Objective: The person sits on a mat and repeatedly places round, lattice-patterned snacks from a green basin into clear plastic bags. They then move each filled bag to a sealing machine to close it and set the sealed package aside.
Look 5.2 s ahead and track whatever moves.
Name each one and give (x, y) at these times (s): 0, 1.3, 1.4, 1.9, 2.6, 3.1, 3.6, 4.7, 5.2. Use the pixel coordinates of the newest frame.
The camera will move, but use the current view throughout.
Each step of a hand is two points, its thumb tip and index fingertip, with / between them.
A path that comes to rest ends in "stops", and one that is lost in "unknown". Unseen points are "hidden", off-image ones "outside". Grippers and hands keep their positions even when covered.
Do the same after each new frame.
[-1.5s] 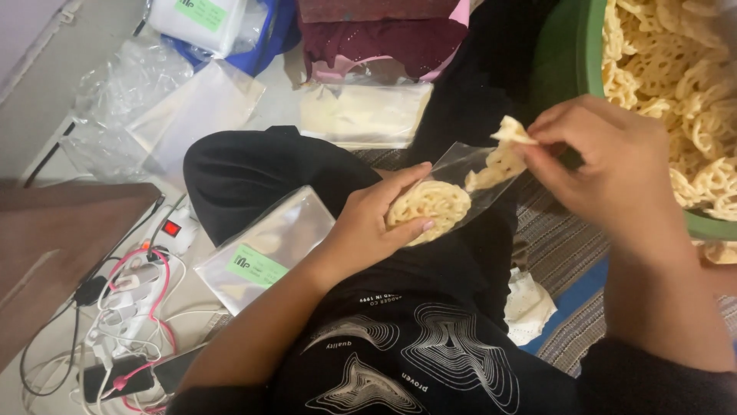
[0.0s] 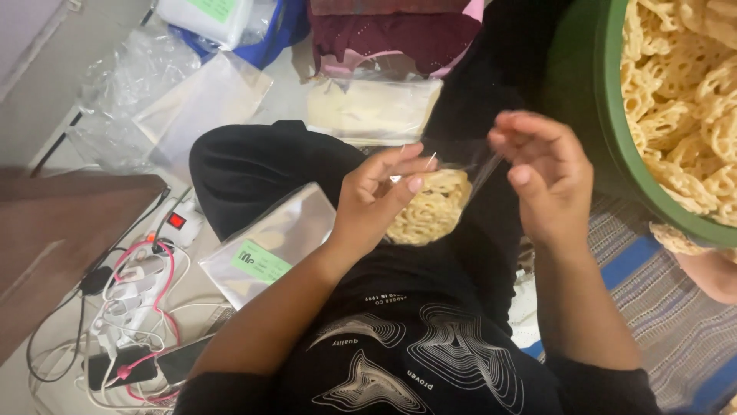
clear plastic bag with lattice snacks: (435, 196) (413, 122) (417, 101) outside outside (398, 9) (403, 103) (597, 165) hidden
left hand: (424, 180)/(424, 148) (374, 105)/(375, 105) (375, 73)/(377, 76) outside outside outside (352, 58)/(357, 56) (377, 237)/(361, 129) (321, 166)/(302, 120)
right hand: (501, 167)/(506, 129) (466, 118)/(463, 111) (471, 79)/(470, 77) outside outside outside (507, 58)/(490, 63) (520, 218)/(512, 175) unknown

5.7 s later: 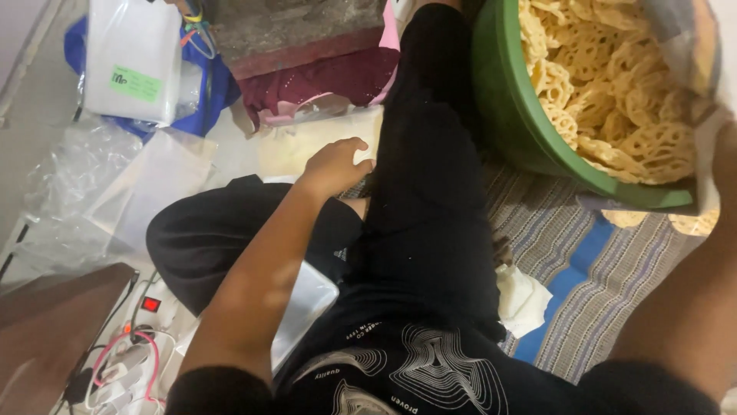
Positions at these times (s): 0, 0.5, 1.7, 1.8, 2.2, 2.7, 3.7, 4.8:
clear plastic bag: hidden (320, 153) (354, 229) (352, 229) (349, 229) (355, 259) (374, 214) (373, 264)
round lattice snacks: hidden hidden (686, 57) (652, 43) outside (574, 45) hidden (389, 241)
left hand: (370, 160)/(363, 145) (360, 173)/(346, 143) (346, 221)/(353, 211) (336, 220)/(343, 214) (334, 240)/(330, 228) (334, 215)/(342, 221) (383, 212)/(387, 189) (368, 295)/(350, 226)
right hand: (719, 121)/(717, 137) (589, 148)/(610, 115) (702, 64)/(711, 56) (672, 55)/(677, 41) (535, 43)/outside (587, 78)/(612, 17) (395, 213)/(399, 193) (414, 229)/(416, 194)

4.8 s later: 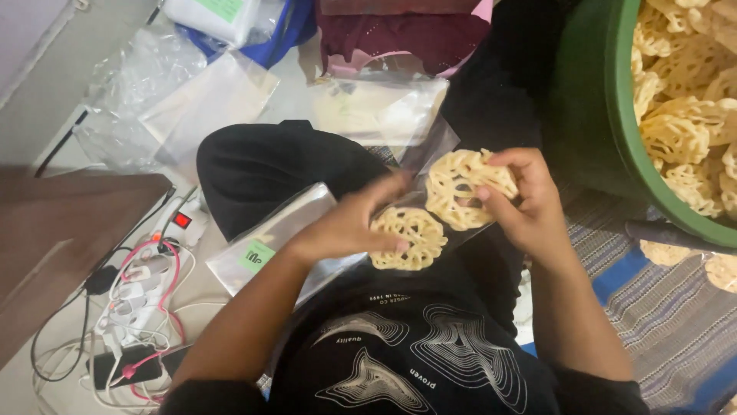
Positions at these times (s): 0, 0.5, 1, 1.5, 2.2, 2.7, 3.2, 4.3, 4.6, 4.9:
clear plastic bag: (424, 225) (427, 237) (433, 249) (475, 235) (492, 249) (494, 243) (492, 244) (478, 206) (459, 235) (449, 222)
round lattice snacks: (443, 207) (425, 239) (422, 256) (456, 232) (477, 248) (480, 242) (477, 243) (465, 213) (455, 244) (447, 233)
broken snack piece: hidden hidden hidden hidden hidden hidden hidden (498, 162) (462, 209) (452, 195)
left hand: (415, 252)/(405, 185) (426, 246)/(426, 224) (424, 252)/(431, 225) (443, 243)/(465, 213) (465, 259)/(488, 233) (468, 254)/(490, 227) (469, 254)/(487, 227) (468, 223)/(470, 163) (459, 246)/(465, 194) (454, 223)/(458, 192)
right hand: (473, 201)/(484, 166) (456, 227)/(448, 217) (653, 82)/(688, 62) (725, 62)/outside (626, 49)/(644, 65) (618, 65)/(615, 61) (619, 61)/(612, 60) (518, 175)/(519, 159) (484, 205)/(473, 197) (470, 211)/(469, 205)

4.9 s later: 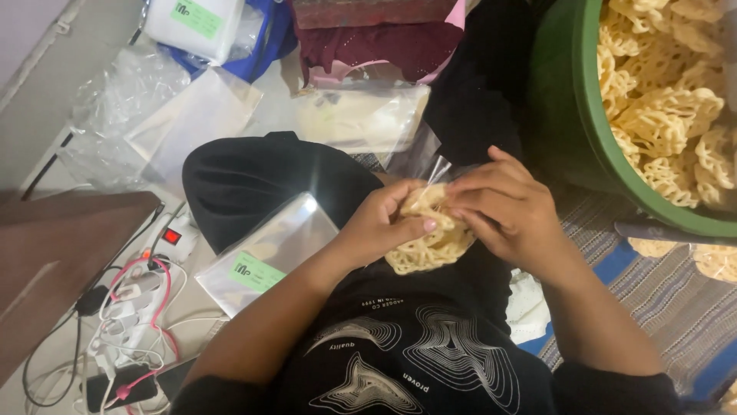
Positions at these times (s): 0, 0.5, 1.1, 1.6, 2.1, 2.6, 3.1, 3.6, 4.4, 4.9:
clear plastic bag: (430, 226) (436, 216) (433, 188) (421, 189) (402, 143) (391, 15) (387, 11) (380, 43) (433, 213) (490, 313)
round lattice snacks: (428, 236) (426, 224) (425, 194) (414, 192) (400, 144) (389, 25) (385, 19) (377, 48) (433, 213) (496, 313)
left hand: (434, 227)/(438, 196) (431, 219)/(437, 173) (413, 173)/(417, 147) (378, 157)/(377, 156) (365, 130)/(369, 126) outside outside outside (444, 222)/(433, 171) (487, 311)/(488, 277)
right hand: (448, 214)/(447, 208) (497, 196)/(497, 157) (490, 182)/(479, 180) (484, 174)/(492, 175) (452, 151)/(451, 149) outside outside outside (424, 255)/(432, 207) (427, 297)/(418, 264)

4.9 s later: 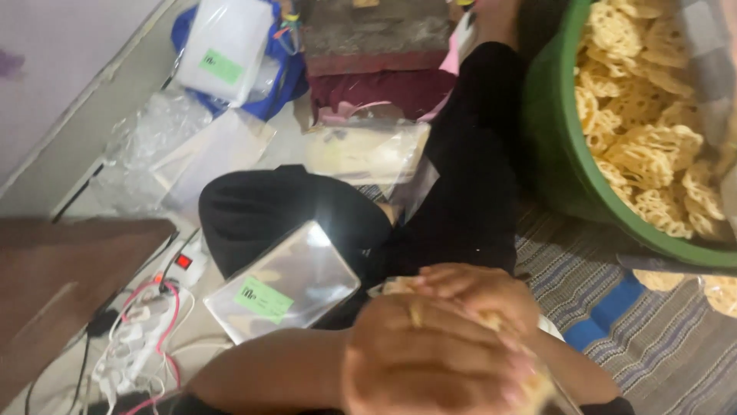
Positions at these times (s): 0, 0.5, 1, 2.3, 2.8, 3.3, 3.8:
clear plastic bag: (484, 334) (693, 143) hidden hidden hidden hidden hidden
round lattice snacks: (489, 334) (693, 143) hidden hidden hidden hidden hidden
clear plastic bag: (416, 190) (416, 190) (416, 190) (424, 236) (438, 244) (408, 217) (395, 251)
round lattice snacks: hidden hidden hidden (664, 139) (701, 140) (626, 136) (598, 159)
left hand: (473, 324)/(473, 292) (414, 269)/(426, 174) (395, 194)/(397, 170) (447, 295)/(441, 287) (439, 272)/(448, 260) (388, 229)/(382, 221) (383, 218)/(398, 229)
right hand: (426, 321)/(418, 289) (734, 195)/(703, 142) (519, 240)/(509, 209) (685, 143)/(679, 142) (710, 147)/(707, 140) (641, 131)/(644, 132) (604, 169)/(610, 166)

